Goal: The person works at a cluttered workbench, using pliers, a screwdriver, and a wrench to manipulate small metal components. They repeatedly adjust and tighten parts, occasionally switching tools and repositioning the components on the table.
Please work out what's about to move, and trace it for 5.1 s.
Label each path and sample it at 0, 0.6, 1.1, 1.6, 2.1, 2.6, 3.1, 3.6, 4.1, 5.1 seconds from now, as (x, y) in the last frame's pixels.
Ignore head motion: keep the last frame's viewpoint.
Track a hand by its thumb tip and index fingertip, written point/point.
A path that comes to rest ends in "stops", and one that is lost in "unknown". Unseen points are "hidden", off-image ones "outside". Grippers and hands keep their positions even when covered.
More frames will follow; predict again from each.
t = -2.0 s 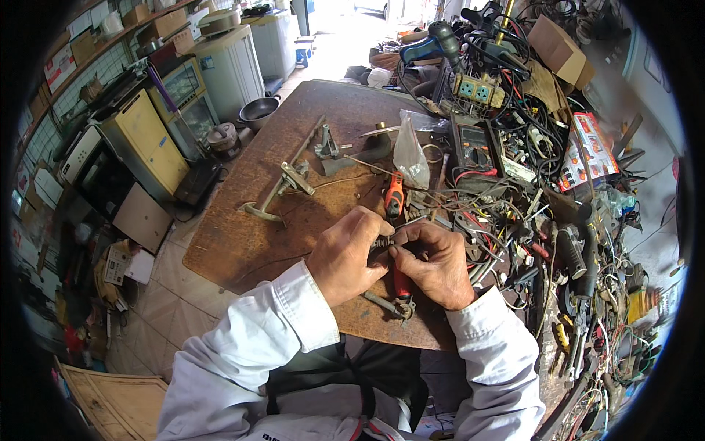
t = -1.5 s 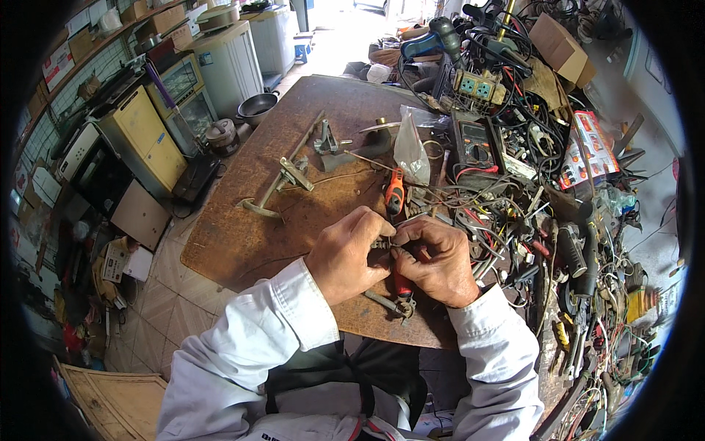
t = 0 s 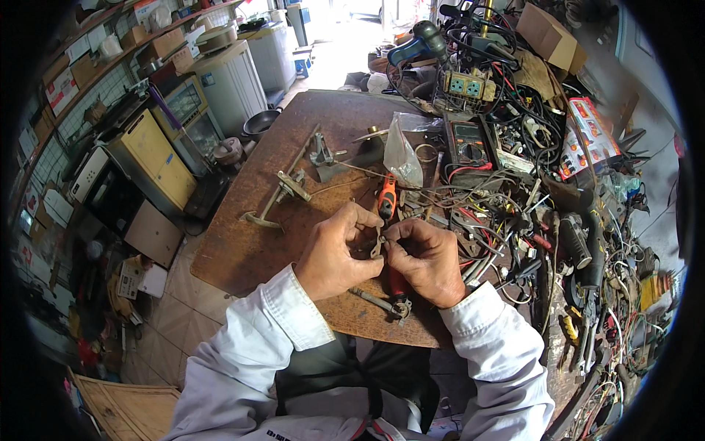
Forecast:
small brass fitting with bracket: (377, 244) (371, 238) (366, 238) (362, 246) (364, 245) (371, 241) (356, 209) (347, 217) (343, 221) hidden
metal tube with end bracket: (379, 301) (379, 301) (379, 301) (379, 301) (379, 301) (379, 301) (379, 301) (379, 301) (379, 301) (401, 209)
red-handled needle-nose pliers: hidden hidden hidden hidden hidden (420, 251) (420, 251) (395, 241) (410, 250) (415, 254)
left hand: (382, 258)/(375, 224) (379, 256)/(381, 238) (368, 237)/(370, 235) (368, 238)/(369, 236) (368, 231)/(372, 238) (371, 228)/(383, 226) (354, 214)/(370, 202) (343, 215)/(355, 209) (347, 205)/(354, 209) (356, 196)/(367, 200)
right hand: (387, 247)/(387, 239) (387, 248)/(383, 236) (384, 245)/(380, 236) (386, 245)/(384, 233) (385, 239)/(381, 238) (407, 217)/(399, 221) (466, 186)/(460, 182) (409, 258)/(421, 240) (410, 272)/(421, 248) (400, 188)/(399, 182)

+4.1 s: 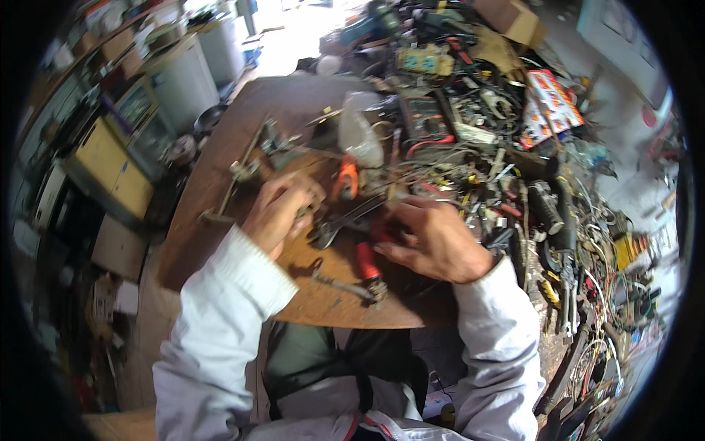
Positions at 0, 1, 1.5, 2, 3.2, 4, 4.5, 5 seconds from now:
small brass fitting with bracket: (305, 208) hidden hidden (310, 196) (329, 205) (336, 205) (336, 202) (332, 209)
metal tube with end bracket: (347, 287) (367, 190) (461, 194) (381, 123) (397, 154) stops
left hand: (308, 191)/(316, 195) (316, 181)/(328, 184) (321, 192)/(331, 196) (324, 195)/(328, 201) (337, 218)/(337, 182) (331, 219)/(336, 192) (335, 214)/(333, 215) (334, 219)/(334, 211)
right hand: (382, 254)/(389, 228) (362, 168)/(361, 162) (500, 112)/(493, 128) (391, 133)/(388, 138) (372, 189)/(374, 190) (346, 217)/(347, 202) (346, 215)/(342, 201) (349, 205)/(344, 199)

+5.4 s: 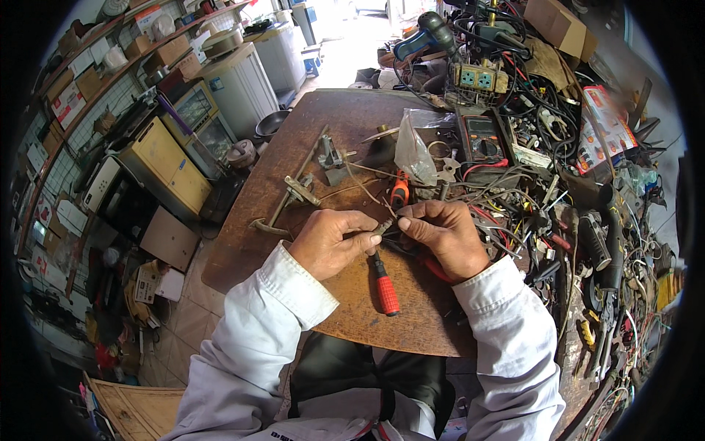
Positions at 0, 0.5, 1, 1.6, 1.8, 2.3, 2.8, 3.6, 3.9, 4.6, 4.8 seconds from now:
small brass fitting with bracket: (383, 226) (382, 236) (380, 224) (362, 223) (359, 221) (366, 228) (368, 224) (369, 218) (347, 187) (350, 219) (356, 224)
metal tube with end bracket: (446, 184) (426, 200) (427, 202) (426, 197) (431, 201) stops
left hand: (376, 241)/(377, 232) (378, 247)/(379, 234) (387, 232)/(382, 224) (364, 201)/(365, 229) (362, 198)/(367, 223) (367, 208)/(370, 214) (369, 234)/(375, 217) (364, 210)/(374, 217) (344, 196)/(351, 181) (347, 228)/(345, 198) (352, 234)/(352, 203)
right hand: (400, 224)/(396, 222) (393, 239)/(393, 236) (385, 241)/(386, 237) (392, 225)/(387, 225) (389, 228)/(388, 230) (378, 240)/(380, 215) (381, 237)/(386, 220) (381, 229)/(379, 213) (438, 180)/(434, 176) (478, 314)/(480, 306) (484, 324)/(488, 318)

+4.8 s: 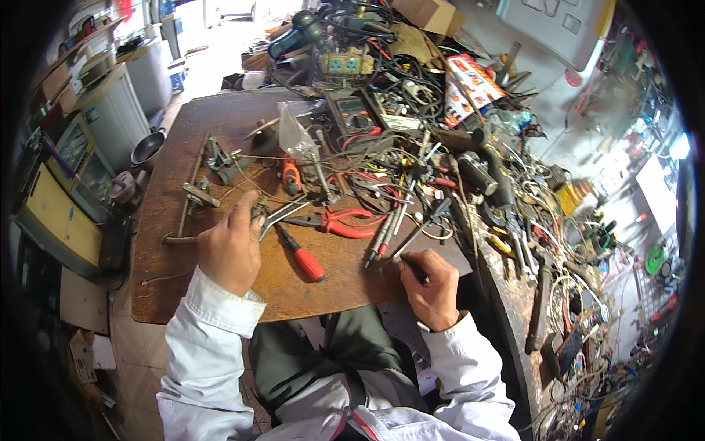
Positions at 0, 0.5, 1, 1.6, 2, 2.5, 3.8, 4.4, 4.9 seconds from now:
small brass fitting with bracket: (259, 211) (261, 207) (259, 228) (258, 252) (258, 250) (256, 256) (264, 260) (262, 261) (266, 275)
long black-handled screwdriver: (424, 226) (414, 234) (385, 286) (331, 294) (319, 297) (333, 292) (312, 302) (335, 301) (339, 302)
left hand: (257, 221)/(251, 192) (264, 217)/(258, 190) (259, 261)/(254, 237) (257, 268)/(254, 246) (258, 269)/(254, 245) (256, 266)/(250, 244) (263, 270)/(256, 252) (263, 271)/(256, 252) (287, 284)/(263, 266)
right hand: (403, 265)/(404, 258) (443, 209)/(435, 201) (401, 301)/(400, 285) (357, 324)/(346, 301) (343, 329)/(335, 306) (354, 320)/(345, 302) (323, 334)/(320, 310) (349, 329)/(343, 310) (352, 332)/(345, 311)

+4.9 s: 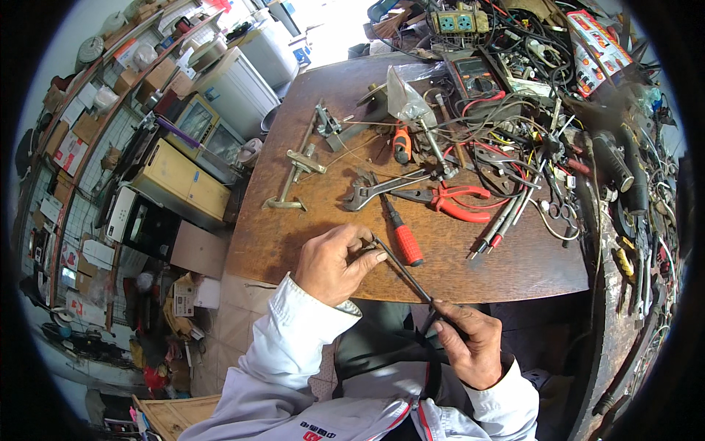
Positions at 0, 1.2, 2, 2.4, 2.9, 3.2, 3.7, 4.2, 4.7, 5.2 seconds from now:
small brass fitting with bracket: (365, 248) (365, 259) (364, 264) (362, 255) (363, 251) stops
long black-handled screwdriver: (424, 295) (418, 313) (428, 312) (405, 314) (402, 313) (401, 313) (398, 313) (399, 316) (432, 311) (508, 168)
left hand: (384, 260)/(364, 239) (386, 277)/(364, 253) (386, 275)/(366, 254) (384, 263)/(362, 246) (384, 258)/(361, 244) (383, 257)/(361, 243) (384, 255)/(364, 243) (383, 254)/(363, 241) (381, 253)/(364, 239) (383, 255)/(366, 234)
right hand: (436, 328)/(436, 303) (435, 354)/(435, 328) (446, 348)/(444, 322) (417, 354)/(418, 328) (407, 352)/(412, 326) (407, 353)/(410, 329) (401, 353)/(409, 326) (404, 348)/(404, 327) (449, 347)/(457, 328) (431, 227)/(431, 205)

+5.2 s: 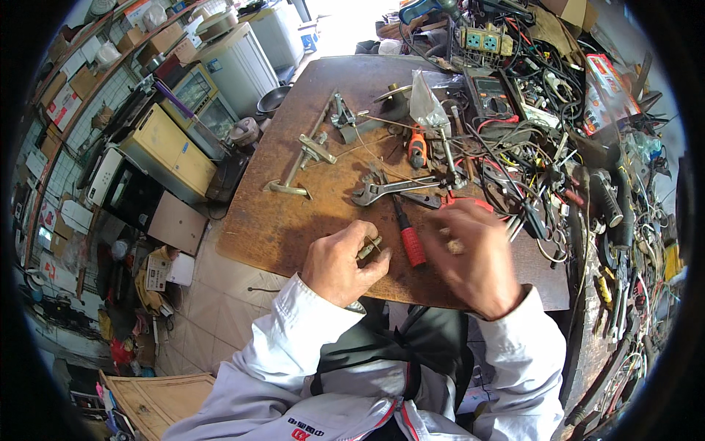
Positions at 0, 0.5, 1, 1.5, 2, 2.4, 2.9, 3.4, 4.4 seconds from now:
small brass fitting with bracket: (369, 247) (375, 250) (374, 250) (373, 246) (368, 246) (359, 243) (363, 236) (357, 229) (348, 233)
red-handled needle-nose pliers: (443, 203) (443, 203) (443, 203) (443, 203) (443, 203) (443, 203) (443, 203) (480, 209) (457, 209)
left hand: (385, 254)/(371, 232) (381, 264)/(372, 233) (382, 258)/(372, 233) (380, 249)/(371, 227) (382, 251)/(371, 226) (371, 253)/(365, 235) (372, 248)/(369, 228) (374, 239)/(366, 219) (361, 234)/(349, 211)
right hand: (439, 233)/(443, 213) (392, 248)/(397, 240) (389, 249)/(397, 238) (387, 243)/(396, 234) (391, 241)/(394, 232) (382, 245)/(386, 235) (385, 234)/(382, 225) (408, 215)/(416, 196) (456, 222)/(465, 209)

